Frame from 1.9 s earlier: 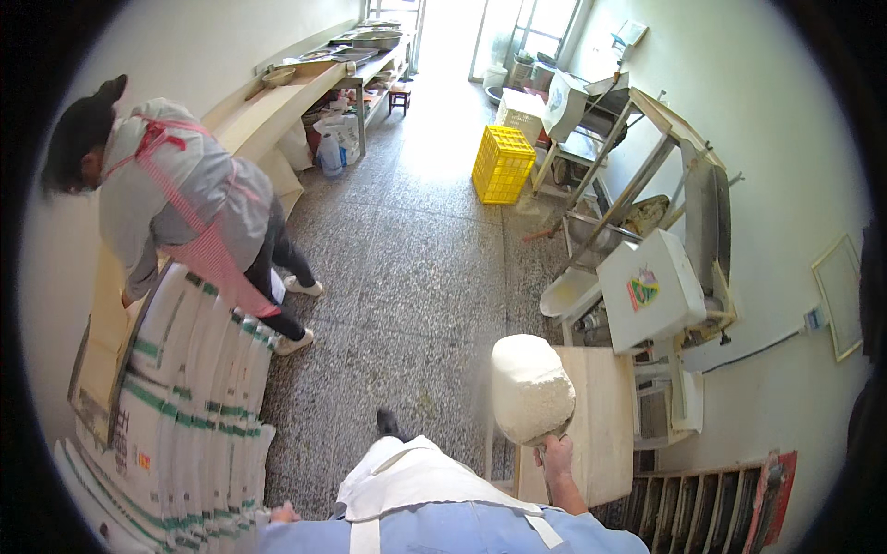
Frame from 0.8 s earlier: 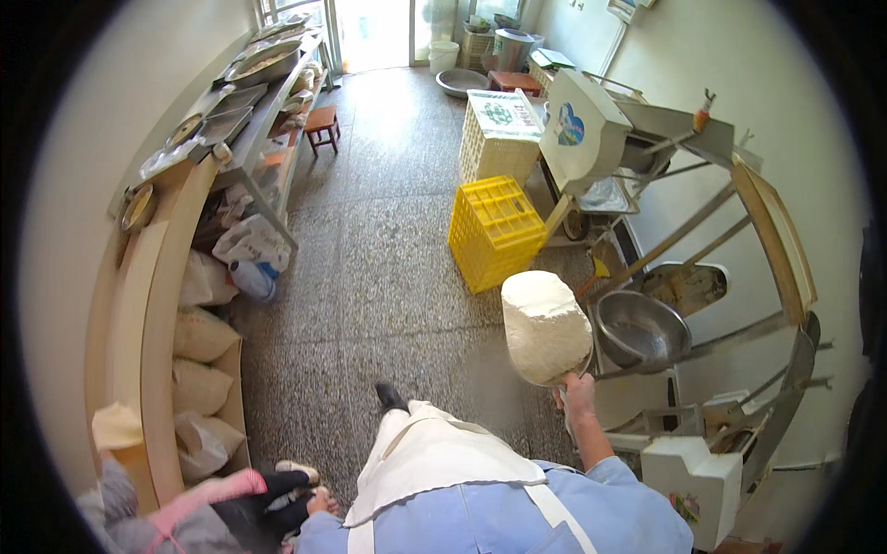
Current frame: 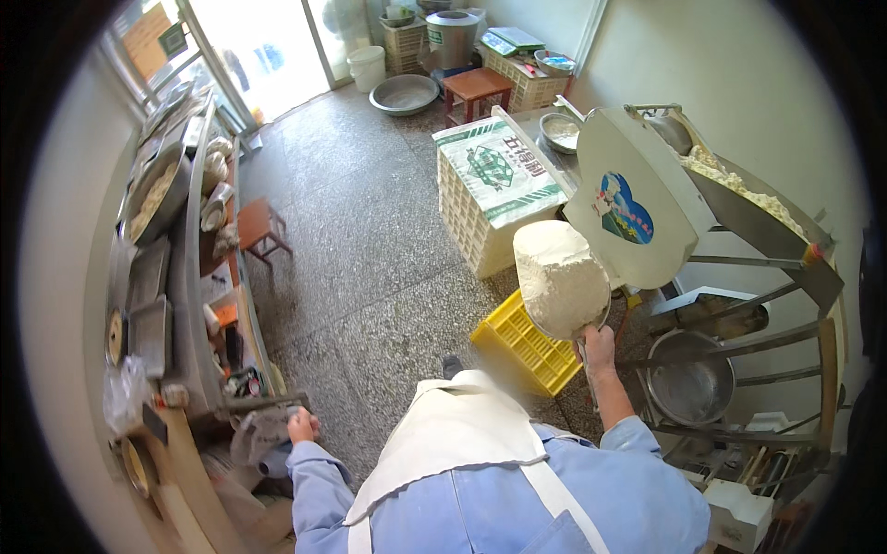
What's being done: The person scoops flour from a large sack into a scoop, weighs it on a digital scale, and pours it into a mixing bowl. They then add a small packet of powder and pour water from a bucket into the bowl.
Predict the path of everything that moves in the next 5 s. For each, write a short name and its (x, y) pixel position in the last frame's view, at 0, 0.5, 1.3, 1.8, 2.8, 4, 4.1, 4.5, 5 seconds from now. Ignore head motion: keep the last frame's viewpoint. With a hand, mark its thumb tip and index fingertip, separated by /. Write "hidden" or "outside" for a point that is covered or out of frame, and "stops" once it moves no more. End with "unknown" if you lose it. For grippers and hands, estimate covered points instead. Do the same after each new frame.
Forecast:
large metal flour scoop: (561, 281) (527, 170) (526, 113) (537, 101) (550, 117) (558, 123) (558, 123) (560, 126) (583, 138)
left hand: (301, 407)/(309, 418) (275, 368)/(280, 378) (314, 130)/(311, 140) (353, 75)/(349, 84) (599, 111)/(595, 127) (585, 134)/(580, 138) (584, 135)/(580, 139) (588, 133)/(595, 143) (617, 90)/(622, 107)
right hand: (586, 327)/(579, 337) (535, 206)/(530, 209) (515, 129)/(513, 134) (518, 110)/(517, 114) (537, 125)/(537, 132) (550, 130)/(547, 135) (550, 130)/(547, 135) (555, 133)/(553, 139) (559, 136)/(561, 143)

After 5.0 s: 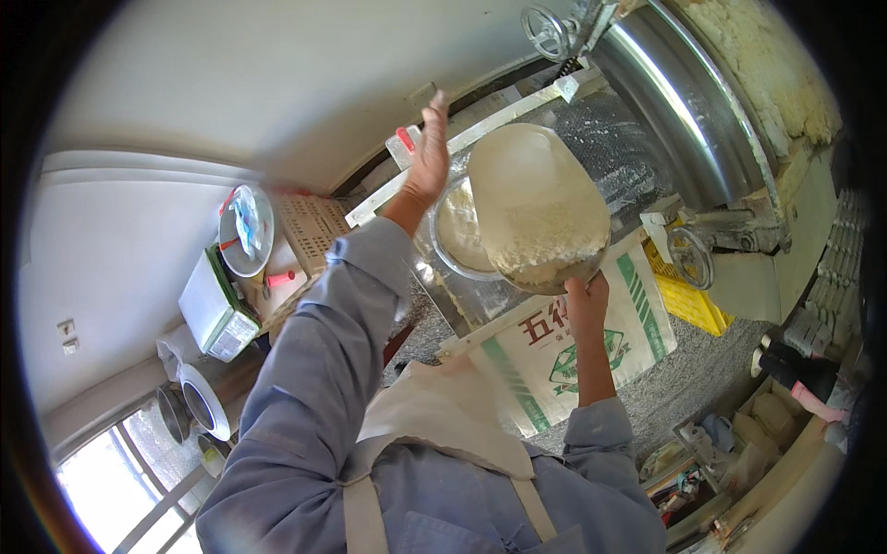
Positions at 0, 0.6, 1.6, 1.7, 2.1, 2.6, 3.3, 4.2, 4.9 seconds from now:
large metal flour scoop: (538, 211) (554, 209) (543, 197) (533, 194) (395, 206) (215, 287) (189, 312) (198, 305) (200, 303)
left hand: (430, 105)/(443, 94) (496, 140)/(494, 110) (420, 224)/(390, 180) (373, 253)/(344, 219) (324, 377)/(302, 371) (322, 457)/(318, 463) (395, 483)/(406, 493) (403, 483)/(415, 493) (404, 479)/(412, 489)
right hand: (571, 280)/(569, 267) (578, 283)/(575, 274) (567, 263)/(563, 258) (564, 264)/(562, 258) (481, 251)/(479, 244) (287, 272)/(295, 267) (218, 284)/(223, 284) (220, 272)/(228, 274) (220, 270)/(228, 271)

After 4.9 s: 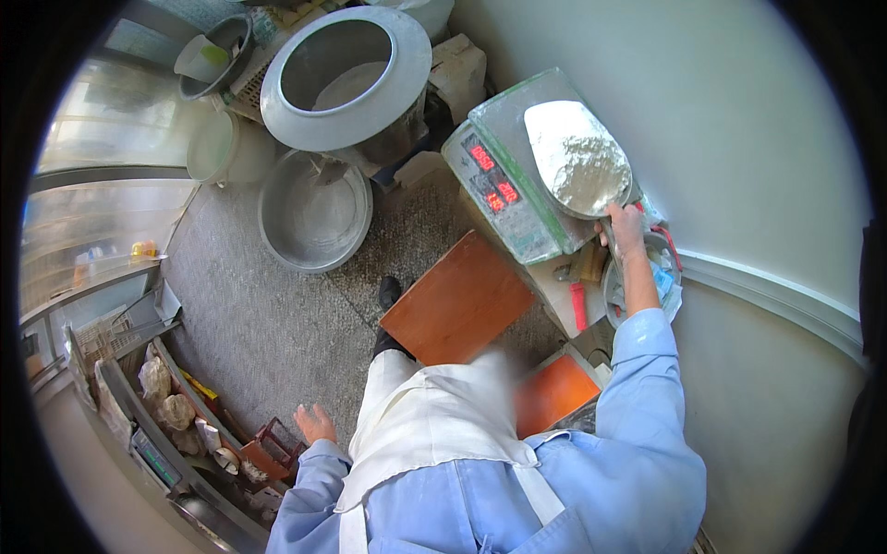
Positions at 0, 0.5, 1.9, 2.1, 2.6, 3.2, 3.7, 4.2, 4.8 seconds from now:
large metal flour scoop: (578, 161) (578, 158) (578, 159) (578, 159) (578, 159) (578, 159) (577, 163) (577, 162) (538, 111)
red-brown wooden stool: (457, 299) (457, 299) (450, 291) (469, 313) (501, 349) (519, 347) stops
left hand: (318, 406)/(302, 407) (316, 402)/(302, 404) (240, 385)/(222, 374) (243, 381)/(226, 369) (249, 362)/(232, 351) (251, 281)/(243, 278) (254, 289)/(251, 297) (268, 294)/(261, 303) (274, 304)/(270, 313)
right hand: (608, 206)/(600, 212) (617, 199)/(621, 212) (488, 324)/(484, 321) (502, 346)/(498, 346) (523, 365)/(527, 363) (598, 293)/(609, 287) (604, 224)/(616, 228) (601, 222)/(595, 223) (593, 174)/(592, 182)

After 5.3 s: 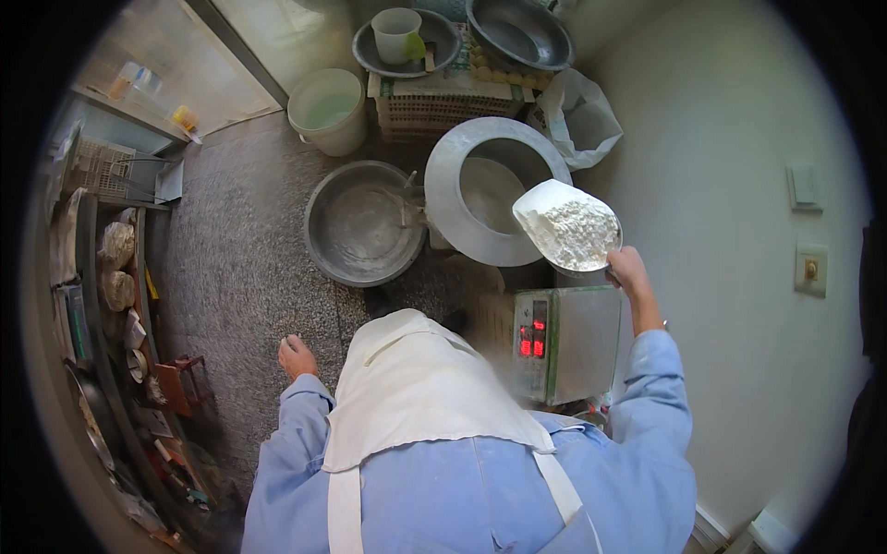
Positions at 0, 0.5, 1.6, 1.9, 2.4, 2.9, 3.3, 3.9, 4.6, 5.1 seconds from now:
large metal flour scoop: (568, 226) (526, 198) (529, 166) (547, 188) (354, 100) (179, 315) (159, 439) (220, 543) outside outside
left hand: (293, 335)/(283, 339) (280, 379)/(277, 385) (294, 361)/(295, 369) (309, 373)/(306, 380) (309, 417)/(313, 424) (301, 487)/(314, 489) (291, 506)/(304, 507) outside/(266, 550) outside outside
right hand: (611, 258)/(607, 268) (539, 193)/(543, 188) (554, 160)/(556, 155) (566, 164)/(568, 158) (373, 61)/(398, 70) (164, 309)/(176, 312) (140, 421)/(147, 418) (201, 529)/(204, 525) outside outside

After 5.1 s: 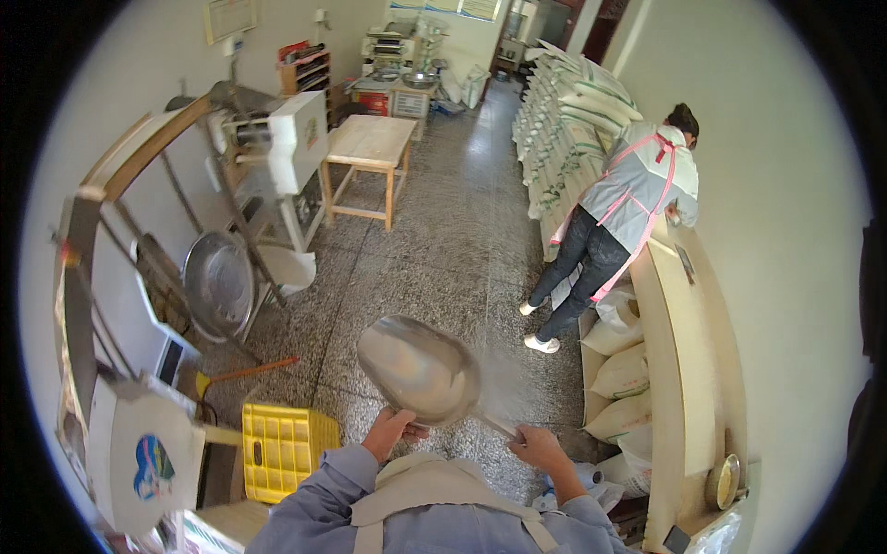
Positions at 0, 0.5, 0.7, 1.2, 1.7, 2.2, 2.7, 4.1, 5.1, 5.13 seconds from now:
large metal flour scoop: (419, 370) (473, 218) (460, 181) (468, 128) (502, 97) (550, 97) (588, 102) (604, 115) hidden hidden
left hand: (411, 413)/(423, 414) (448, 264)/(452, 275) (440, 225)/(442, 234) (456, 156)/(458, 164) (482, 112)/(482, 121) (473, 97)/(473, 105) (489, 96)/(488, 102) (544, 119)/(542, 127) (521, 158)/(517, 169) (522, 161)/(518, 172)
right hand: (507, 446)/(517, 438) (517, 313)/(523, 314) (505, 268)/(513, 270) (502, 198)/(507, 202) (508, 158)/(511, 162) (530, 127)/(530, 130) (573, 121)/(571, 123) (515, 156)/(511, 160) (457, 167)/(452, 173) (455, 170)/(450, 176)

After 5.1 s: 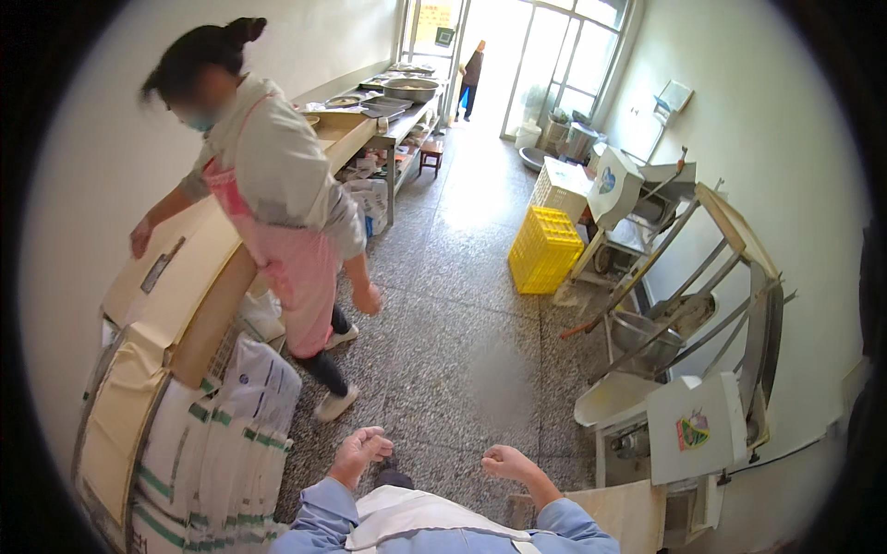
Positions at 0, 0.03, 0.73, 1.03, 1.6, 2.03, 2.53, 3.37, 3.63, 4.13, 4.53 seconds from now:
left hand: (376, 443)/(381, 439) (378, 429)/(382, 426) (460, 282)/(460, 288) (467, 233)/(465, 240) (466, 174)/(464, 181) (488, 150)/(486, 157) (478, 131)/(477, 136) (495, 113)/(494, 117) (500, 109)/(499, 113) (510, 106)/(511, 109) (524, 109)/(523, 112)
right hand: (483, 467)/(485, 466) (485, 458)/(488, 458) (534, 368)/(535, 377) (537, 298)/(539, 304) (521, 224)/(523, 231) (527, 206)/(527, 211) (508, 158)/(506, 163) (518, 138)/(517, 141) (525, 135)/(524, 138) (529, 127)/(528, 130) (545, 131)/(544, 134)

